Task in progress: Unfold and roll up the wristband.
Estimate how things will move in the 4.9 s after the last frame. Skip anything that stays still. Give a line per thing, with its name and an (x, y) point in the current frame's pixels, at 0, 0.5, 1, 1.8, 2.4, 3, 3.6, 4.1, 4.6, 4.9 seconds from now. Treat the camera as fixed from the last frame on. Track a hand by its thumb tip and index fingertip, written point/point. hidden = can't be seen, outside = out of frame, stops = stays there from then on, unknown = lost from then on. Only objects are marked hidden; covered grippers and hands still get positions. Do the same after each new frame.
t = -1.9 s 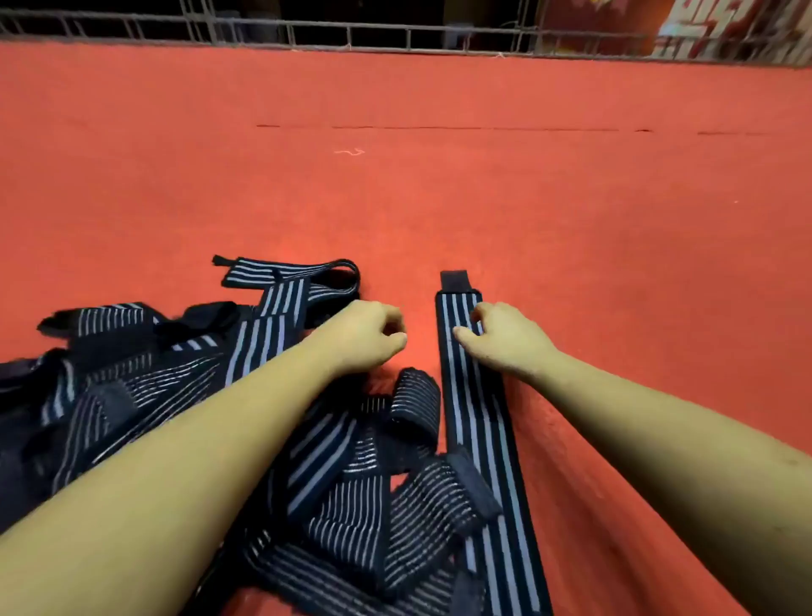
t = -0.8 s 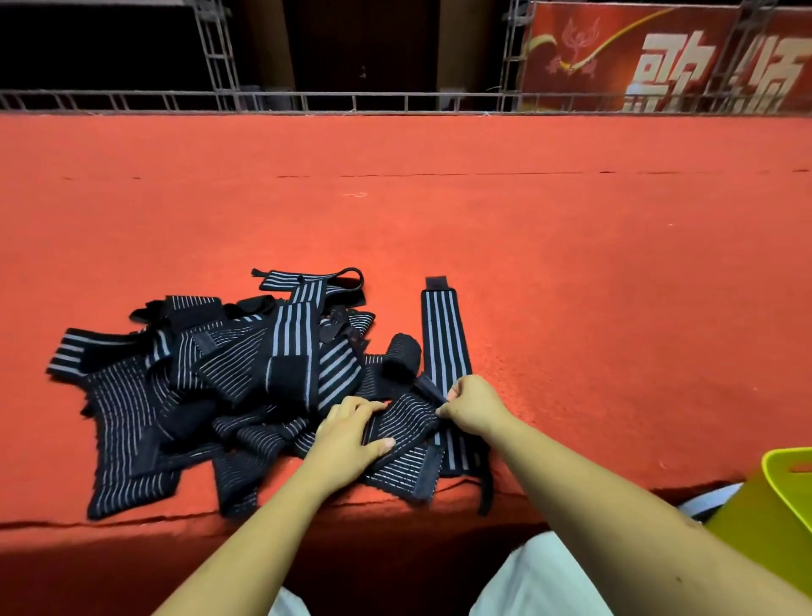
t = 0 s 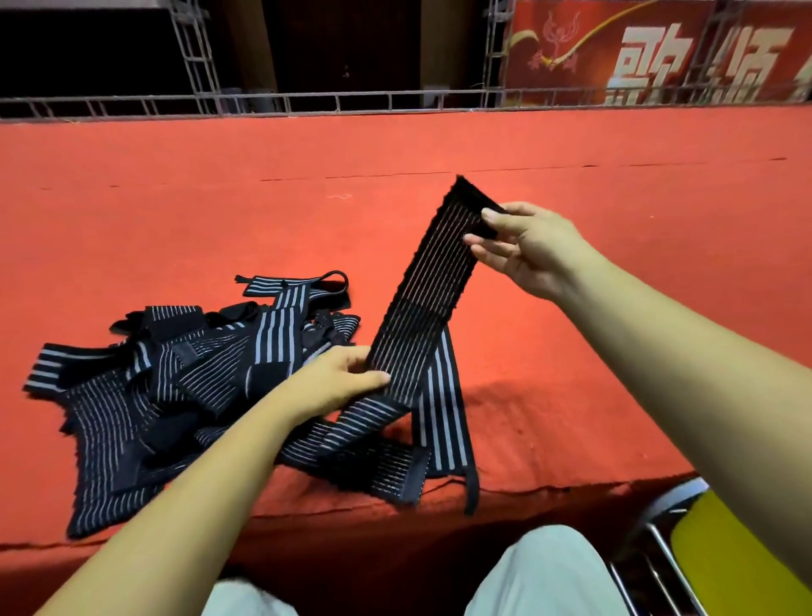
black thin-striped wristband: (419, 311) (436, 327) (506, 357) (499, 394) (475, 340) stops
black thin-striped wristband: (368, 467) (368, 467) (368, 467) (368, 467) (368, 467) (356, 465) (369, 329) (434, 353) (506, 366) (514, 344)
left hand: (387, 380)/(398, 378) (398, 378)/(392, 390) (495, 434)/(476, 451) (495, 438)/(489, 397) (389, 403)/(397, 401) (375, 504)/(372, 435) (354, 349)/(365, 348) (406, 399)/(412, 393) (471, 437)/(477, 448) (493, 450)/(476, 449)
right hand: (482, 219)/(493, 211) (512, 240)/(527, 238) (508, 226)/(518, 219) (480, 301)/(486, 296) (424, 352)/(425, 344) (383, 460)/(415, 446) (440, 312)/(421, 297) (496, 297)/(493, 295) (555, 260)/(552, 262) (544, 226)/(542, 230)

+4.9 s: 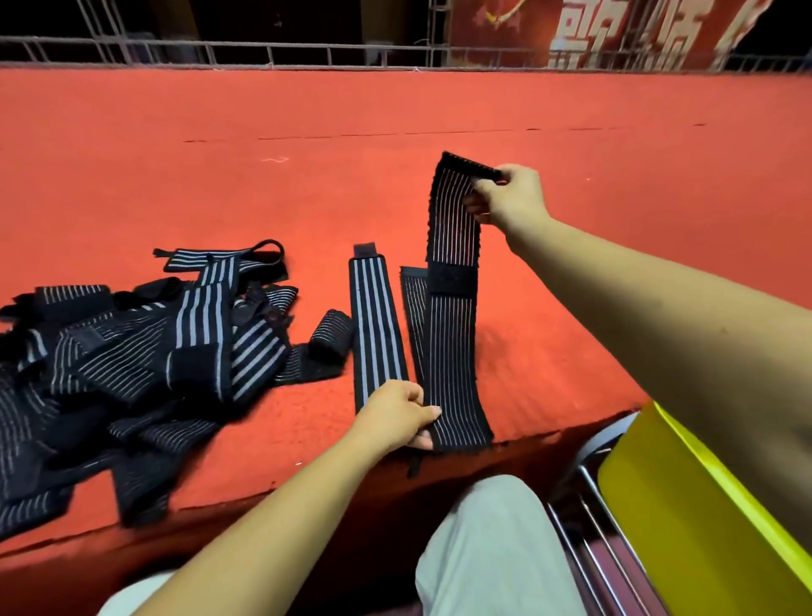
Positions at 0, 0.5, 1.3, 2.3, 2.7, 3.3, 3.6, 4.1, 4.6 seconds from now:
black thin-striped wristband: (415, 311) (415, 311) hidden (450, 393) (454, 415) stops
black thin-striped wristband: (452, 305) (440, 322) (447, 361) (436, 318) (421, 327) (430, 332) (427, 334) (422, 330) (433, 329)
left hand: (436, 412)/(418, 412) (450, 422)/(422, 367) (447, 426)/(446, 365) (390, 350)/(397, 345) (376, 262)/(405, 267) (379, 265)/(403, 275) (408, 278)/(414, 274) (399, 262)/(414, 260) (408, 269)/(416, 263)
right hand: (480, 183)/(477, 186) (450, 212)/(448, 216) (418, 265)/(431, 261) (443, 230)/(449, 229) (438, 269)/(438, 270) (438, 268)/(441, 274) (437, 262)/(444, 269) (438, 264)/(428, 256) (435, 273)/(433, 256)

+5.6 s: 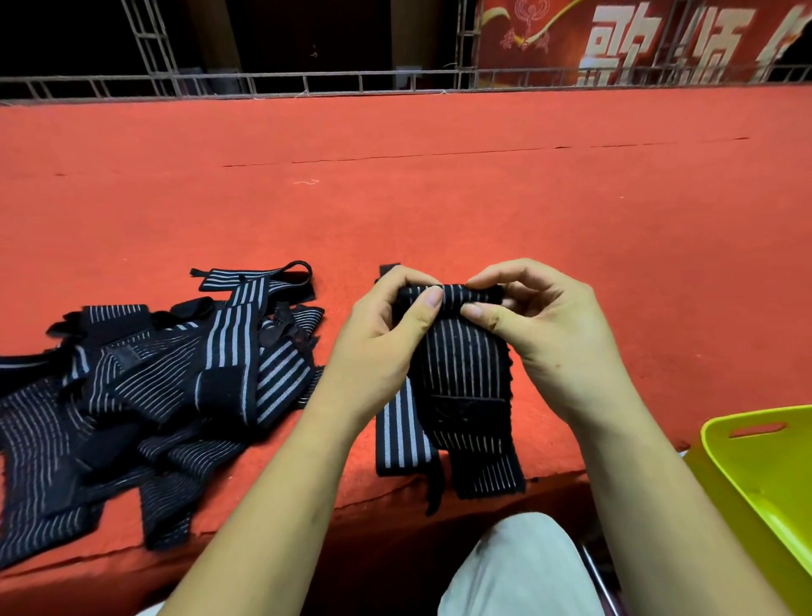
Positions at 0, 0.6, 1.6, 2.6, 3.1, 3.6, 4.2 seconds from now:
black thin-striped wristband: (482, 467) (449, 299) (443, 305) (436, 312) (439, 319) (436, 324) (447, 349)
black thin-striped wristband: (463, 371) (456, 380) (446, 368) (432, 371) (436, 370) (434, 365) (447, 349)
left hand: (440, 290)/(450, 296) (432, 278)/(439, 293) (427, 294)/(435, 292) (420, 300)/(427, 300) (426, 313)/(427, 304) (425, 306)/(428, 311) (438, 346)/(433, 324)
right hand: (464, 306)/(470, 287) (465, 306)/(466, 279) (458, 315)/(459, 288) (446, 336)/(452, 297) (451, 330)/(449, 299) (447, 333)/(450, 305) (462, 331)/(453, 316)

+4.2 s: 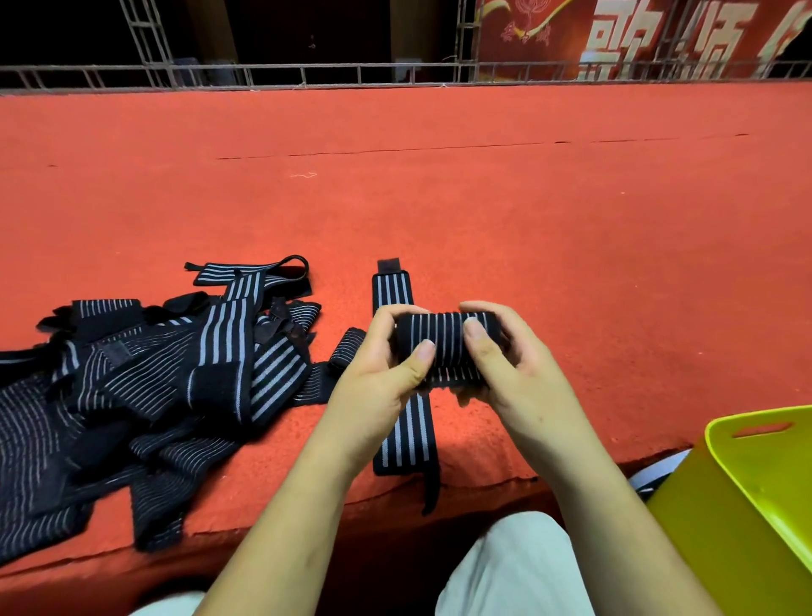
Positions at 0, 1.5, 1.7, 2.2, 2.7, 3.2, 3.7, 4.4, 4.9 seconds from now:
black thin-striped wristband: (447, 347) (494, 300) stops
black thin-striped wristband: (447, 347) (494, 300) stops
black thin-striped wristband: (330, 371) (330, 371) (330, 371) (352, 367) (331, 333) (375, 327) (381, 385) (390, 369) (464, 347)
left hand: (438, 343)/(433, 321) (453, 291)/(457, 281) (379, 296)/(384, 290) (332, 381)/(336, 360) (336, 385)/(327, 345) (297, 357)/(318, 350) (334, 295)/(363, 317) (394, 382)/(400, 378) (454, 413)/(462, 407)
right hand: (463, 328)/(453, 313) (512, 291)/(517, 280) (448, 316)/(450, 302) (348, 370)/(362, 357) (357, 292)/(363, 291) (414, 257)/(414, 252) (379, 340)/(372, 329) (416, 264)/(428, 268) (479, 215)/(484, 216)

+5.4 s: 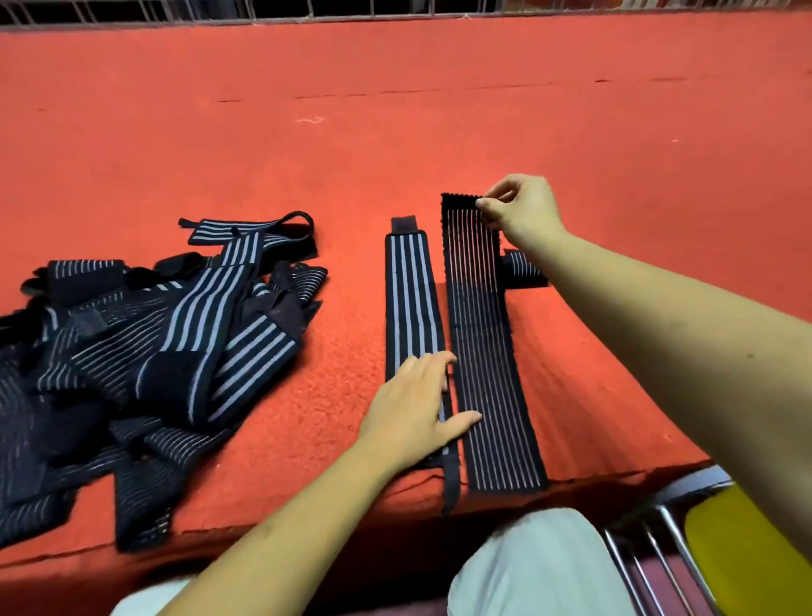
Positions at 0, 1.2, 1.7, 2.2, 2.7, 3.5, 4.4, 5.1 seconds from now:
black thin-striped wristband: (485, 345) (485, 376) stops
black wristband with wide grey stripes: (250, 366) (246, 358) (229, 345) (336, 326) (353, 362) (335, 398) (383, 333) (374, 323)
left hand: (480, 412)/(455, 362) (233, 379)/(204, 342) (199, 355)/(203, 335) (279, 338)/(291, 321) (350, 289)/(354, 301) (346, 294)/(413, 303) (358, 428)/(362, 412) (323, 391)/(322, 390)
right hand: (479, 203)/(484, 206) (277, 353)/(291, 353) (272, 315)/(272, 309) (369, 251)/(374, 238) (405, 242)/(437, 252) (390, 249)/(390, 224) (498, 160)/(513, 143) (442, 178)/(447, 164)

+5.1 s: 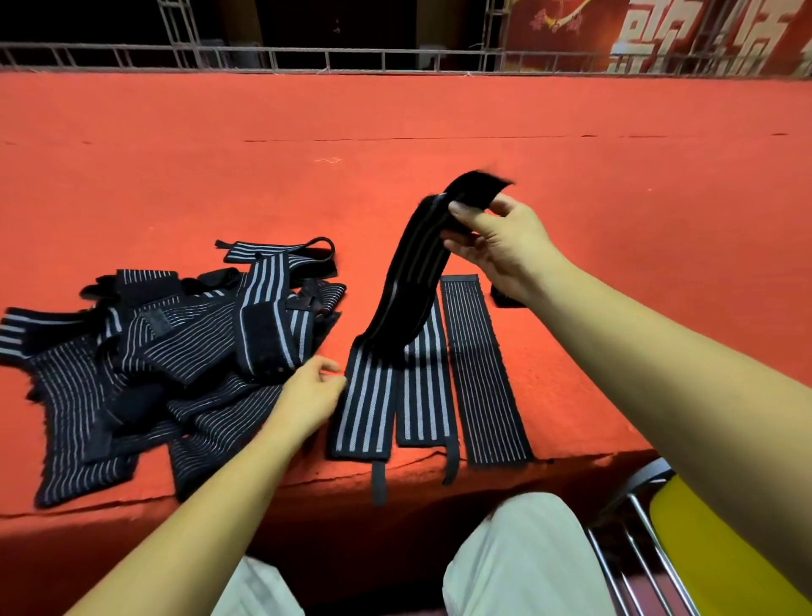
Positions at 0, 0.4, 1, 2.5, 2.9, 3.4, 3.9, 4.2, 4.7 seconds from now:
black wristband with wide grey stripes: (396, 318) (409, 342) (364, 371) (355, 355) (363, 361) (359, 382) stops
black wristband with wide grey stripes: (266, 324) (266, 324) (266, 324) (266, 324) (266, 324) (266, 324) (265, 321) (295, 317) (305, 303)
left hand: (346, 380)/(345, 380) (399, 325)/(415, 316) (380, 361)/(386, 346) (354, 367)/(344, 369) (347, 417)/(356, 415) (227, 344)/(220, 346) (244, 328)/(224, 320) (272, 318)/(251, 308) (280, 340)/(256, 319)
right hand: (450, 212)/(454, 202) (386, 226)/(393, 245) (427, 263)/(444, 260) (366, 341)/(374, 325) (368, 360)/(372, 332) (326, 361)/(339, 329) (280, 306)/(300, 316) (316, 300)/(316, 306) (384, 286)/(374, 294)

